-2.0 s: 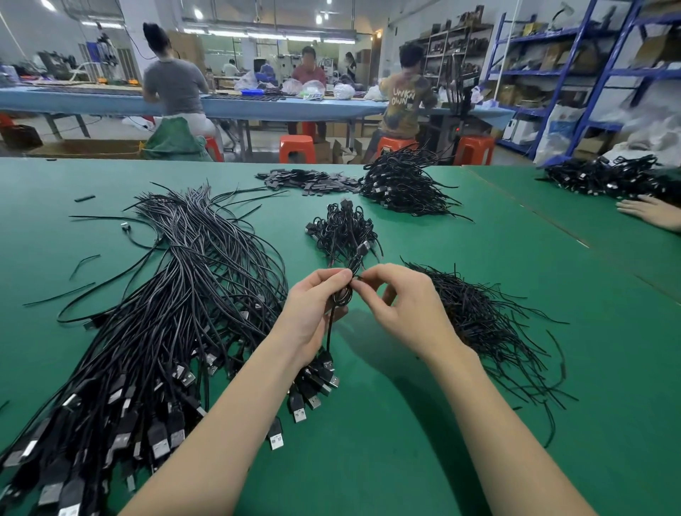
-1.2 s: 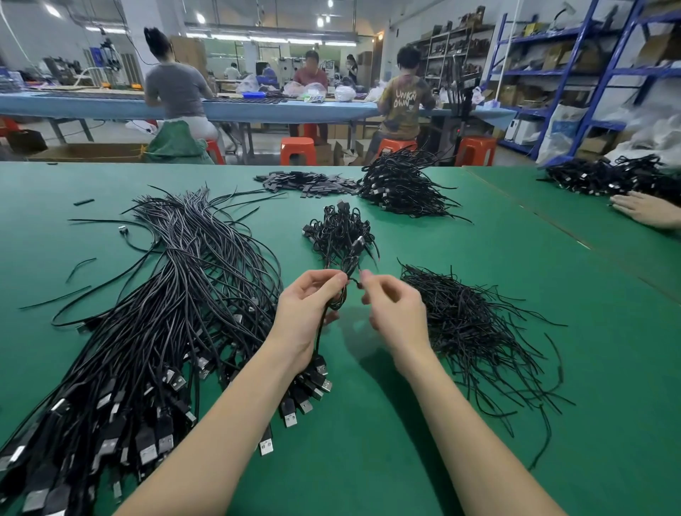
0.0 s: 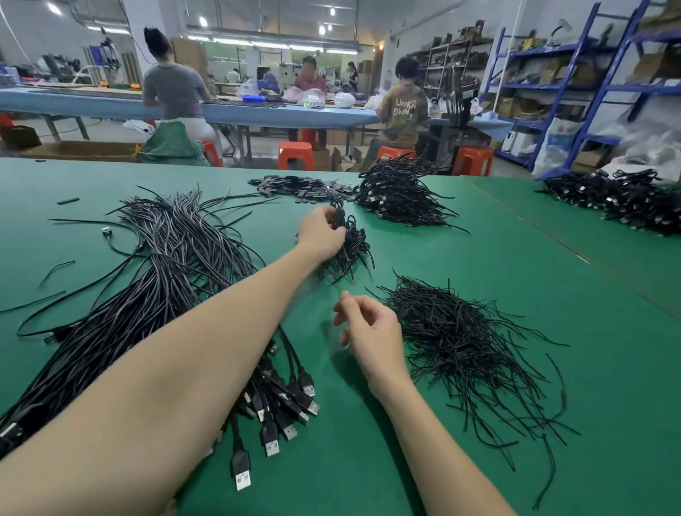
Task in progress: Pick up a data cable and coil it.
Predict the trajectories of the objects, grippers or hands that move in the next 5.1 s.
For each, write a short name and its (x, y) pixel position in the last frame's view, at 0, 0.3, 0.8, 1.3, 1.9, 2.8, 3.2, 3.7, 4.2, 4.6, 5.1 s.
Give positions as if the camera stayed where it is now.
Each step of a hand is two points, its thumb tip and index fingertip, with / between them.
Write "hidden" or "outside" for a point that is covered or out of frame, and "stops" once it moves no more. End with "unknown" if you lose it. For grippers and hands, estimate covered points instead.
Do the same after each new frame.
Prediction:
black USB data cable: hidden hidden hidden hidden (348, 321) (329, 312) (345, 305) (304, 297) (307, 288) (296, 299) (314, 302)
left hand: (340, 228)/(334, 212) (343, 227)/(330, 209) (317, 286)/(326, 297) (319, 285)/(329, 308) (336, 251)/(341, 286) (261, 230)/(255, 256) (354, 289)/(383, 316) (307, 258)/(344, 265) (296, 257)/(334, 261) (302, 262)/(327, 279) (317, 270)/(342, 291)
right hand: (344, 293)/(335, 315) (342, 296)/(332, 320) (338, 302)/(330, 325) (309, 370)/(324, 355) (379, 265)/(331, 319) (353, 343)/(360, 371) (382, 271)/(380, 273) (327, 330)/(350, 352) (339, 313)/(335, 317) (322, 326)/(360, 333) (337, 295)/(327, 296)

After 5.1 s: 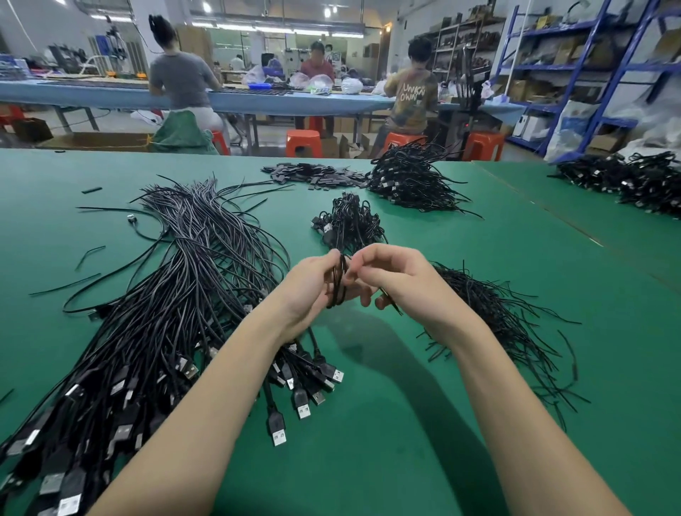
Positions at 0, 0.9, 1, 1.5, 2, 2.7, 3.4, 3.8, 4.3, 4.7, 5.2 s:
black USB data cable: (338, 280) (337, 280) (349, 277) (360, 274) (363, 266) (379, 275) (358, 276) (363, 276) (361, 281) (353, 275) (396, 286)
black twist tie: hidden hidden hidden hidden hidden hidden (417, 264) (363, 267) (364, 279) (367, 276) (390, 271)
left hand: (340, 251)/(364, 271) (331, 241)/(335, 255) (335, 241)/(331, 257) (345, 242)/(346, 263) (362, 261)/(370, 271) (371, 273)/(368, 277) (351, 280)/(346, 275) (358, 278)/(355, 279) (355, 272)/(353, 281) (348, 262)/(346, 271) (394, 287)/(384, 290)
right hand: (360, 273)/(352, 273) (371, 306)/(357, 311) (369, 272)/(362, 272) (368, 268)/(371, 263) (365, 266)/(369, 261) (385, 257)/(386, 264) (424, 270)/(421, 271) (368, 269)/(367, 263) (369, 281)/(368, 279) (369, 281)/(365, 283) (395, 280)/(393, 285)

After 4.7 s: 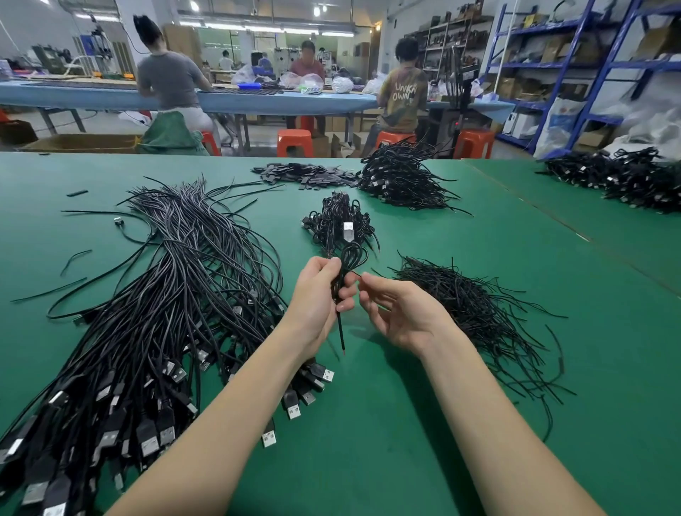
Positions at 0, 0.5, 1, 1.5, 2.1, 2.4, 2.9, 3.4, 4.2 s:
black USB data cable: (342, 275) (384, 285) (345, 269) (334, 275) (339, 286) (345, 271) (337, 274) (351, 265) (341, 266)
black twist tie: (356, 276) (378, 270) (344, 261) (347, 263) (348, 268) (355, 269) (348, 272) (357, 265) (347, 261)
left hand: (337, 261)/(335, 271) (382, 285)/(372, 289) (348, 270)/(342, 264) (345, 271)/(348, 268) (345, 271)/(348, 272) (352, 267)/(346, 253) (350, 268)/(346, 260) (327, 234)/(362, 249) (342, 261)/(345, 254)
right hand: (358, 280)/(354, 282) (383, 279)/(382, 283) (350, 260)/(347, 264) (346, 262)/(353, 266) (351, 271)/(356, 273) (355, 267)/(357, 273) (350, 278)/(354, 271) (353, 266)/(357, 274) (350, 260)/(355, 266)

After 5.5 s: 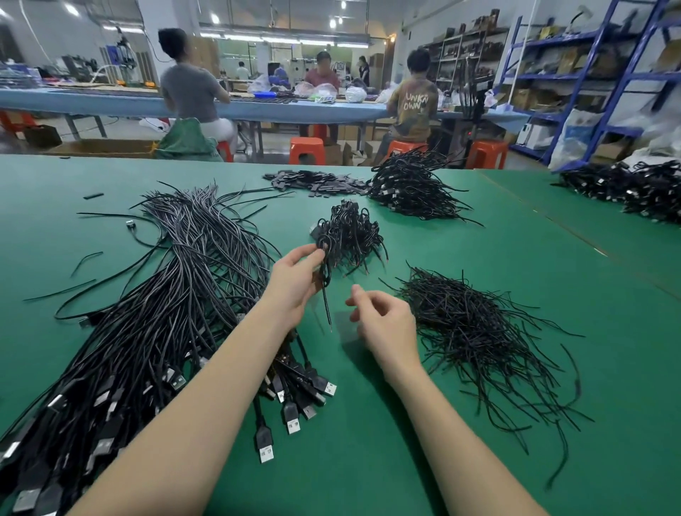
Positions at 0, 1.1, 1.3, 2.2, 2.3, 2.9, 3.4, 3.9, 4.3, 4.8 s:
black USB data cable: (323, 266) (305, 246) stops
black USB data cable: hidden hidden hidden (315, 381) (315, 383) (308, 383) (354, 267) (351, 319) (385, 300) (397, 304)
left hand: (324, 254)/(324, 247) (316, 266)/(326, 271) (325, 278)/(334, 285) (328, 277)/(340, 290) (328, 277)/(340, 290) (328, 278)/(340, 292) (360, 280)/(344, 312) (305, 220)/(312, 245) (271, 217)/(262, 233) (343, 244)/(375, 261)
right hand: (353, 284)/(344, 308) (341, 300)/(336, 327) (303, 349)/(321, 353) (332, 385)/(321, 378) (319, 396)/(322, 379) (313, 382)/(312, 379) (378, 240)/(380, 236) (373, 253)/(331, 323) (379, 302)/(365, 328) (371, 251)/(374, 243)

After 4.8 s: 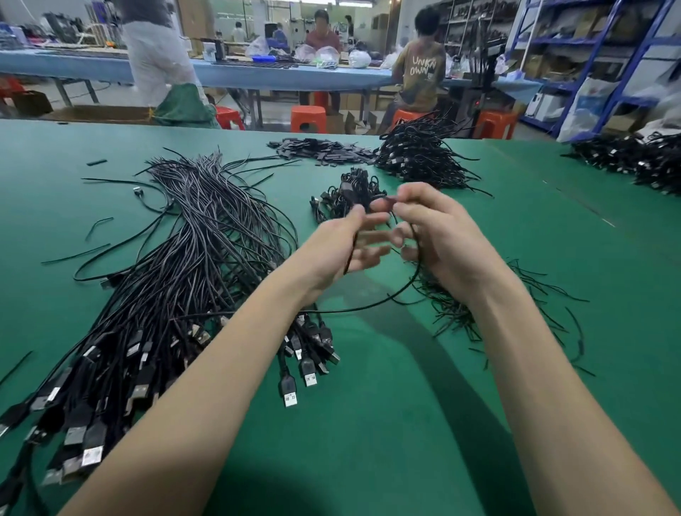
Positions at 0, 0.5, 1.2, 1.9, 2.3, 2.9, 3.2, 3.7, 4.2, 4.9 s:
black USB data cable: (413, 266) (334, 250) (333, 253) (357, 256) (363, 243) (343, 250) (365, 252) (363, 242) (363, 232) (365, 247)
left hand: (360, 207)/(391, 224) (348, 193)/(382, 225) (346, 202)/(379, 221) (366, 229)/(386, 265) (374, 211)/(409, 244) (337, 214)/(363, 226) (353, 216)/(343, 234) (359, 233)/(367, 246) (362, 243)/(371, 245) (357, 250)/(353, 250)
right hand: (389, 213)/(394, 204) (388, 242)/(392, 240) (381, 271)/(397, 274) (406, 215)/(404, 199) (418, 256)/(413, 242) (359, 284)/(350, 283) (373, 239)/(363, 245) (375, 238)/(375, 229) (361, 228)/(368, 221) (403, 304)/(409, 303)

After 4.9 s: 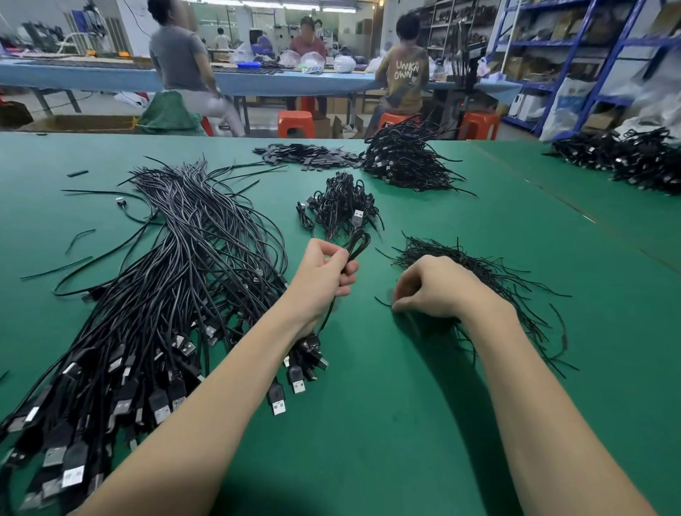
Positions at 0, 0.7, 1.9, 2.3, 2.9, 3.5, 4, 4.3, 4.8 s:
black USB data cable: (351, 251) (351, 247) (335, 236) (380, 268) (377, 260) (352, 258) (341, 254) (339, 248) (342, 237)
black twist tie: (387, 304) (351, 248) (351, 251) (374, 256) (367, 248) (358, 242) (350, 233) (345, 234) (351, 231)
left hand: (343, 254)/(338, 254) (343, 241)/(340, 248) (331, 229)/(328, 242) (369, 263)/(359, 269) (367, 258)/(369, 261) (357, 249)/(358, 254) (348, 238)/(348, 235) (348, 239)/(345, 233) (348, 236)/(340, 219)
right hand: (390, 306)/(396, 305) (359, 243)/(356, 246) (360, 264)/(362, 258) (379, 273)/(379, 242) (373, 245)/(378, 220) (363, 245)/(367, 249) (360, 233)/(359, 240) (353, 234)/(353, 239) (351, 233)/(349, 238)

